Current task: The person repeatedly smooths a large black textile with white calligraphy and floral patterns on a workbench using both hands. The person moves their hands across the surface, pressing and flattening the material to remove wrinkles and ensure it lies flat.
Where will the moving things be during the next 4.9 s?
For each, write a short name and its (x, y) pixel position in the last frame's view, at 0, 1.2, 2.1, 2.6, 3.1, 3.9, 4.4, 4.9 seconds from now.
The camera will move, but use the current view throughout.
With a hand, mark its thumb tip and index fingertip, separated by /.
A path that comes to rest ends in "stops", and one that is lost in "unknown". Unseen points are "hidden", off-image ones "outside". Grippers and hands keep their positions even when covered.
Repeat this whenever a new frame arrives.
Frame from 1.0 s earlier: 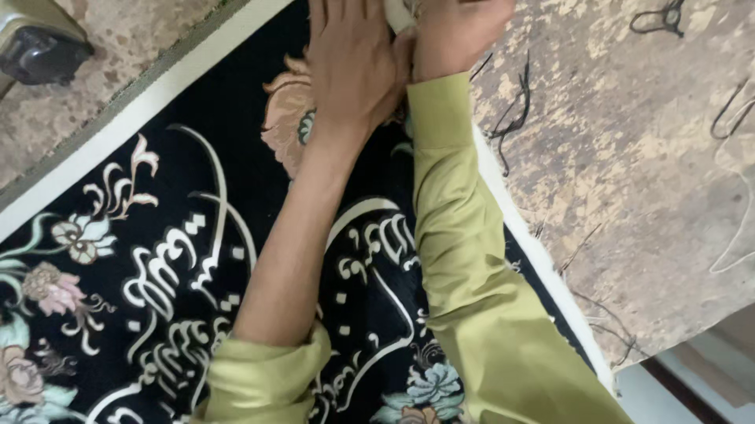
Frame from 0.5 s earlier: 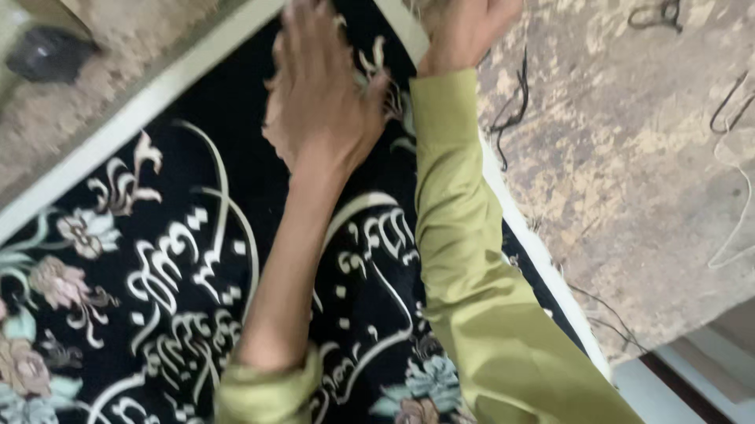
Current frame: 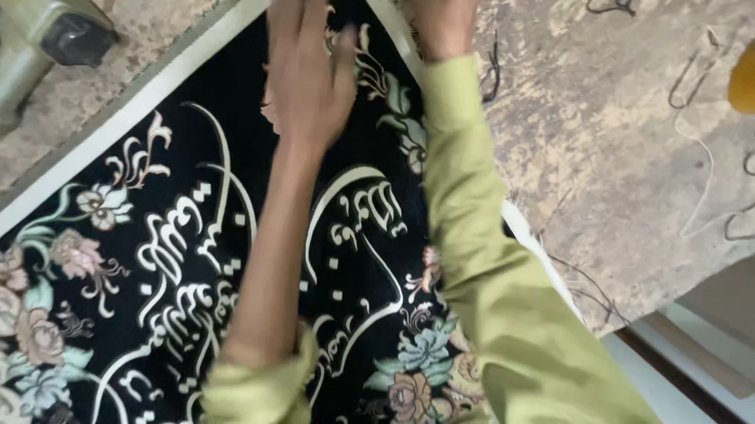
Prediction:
black textile with white calligraphy and floral border: (195, 318) (205, 293) (200, 316) (206, 307) (204, 329) (233, 297) (251, 326) (232, 311)
left hand: (356, 46)/(341, 21) (366, 200)/(339, 162) (373, 208)/(344, 166) (370, 197)/(339, 155) (357, 284)/(325, 245) (309, 374)/(264, 356) (315, 378)/(275, 371) (319, 359)/(282, 360)

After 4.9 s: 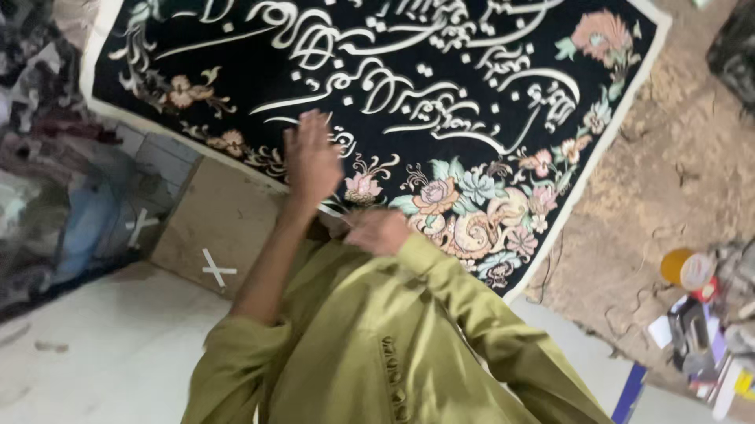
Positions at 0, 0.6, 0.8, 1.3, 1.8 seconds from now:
black textile with white calligraphy and floral border: (383, 53) (391, 34) (392, 43) (398, 63) (398, 58)
left hand: (345, 149)/(329, 118) (308, 153)/(255, 129) (364, 123)/(328, 85) (270, 86)/(234, 56) (210, 97)/(154, 60)
right hand: (356, 236)/(353, 223) (431, 152)/(452, 118) (433, 152)/(455, 118) (444, 159)/(465, 126) (454, 164)/(474, 132)

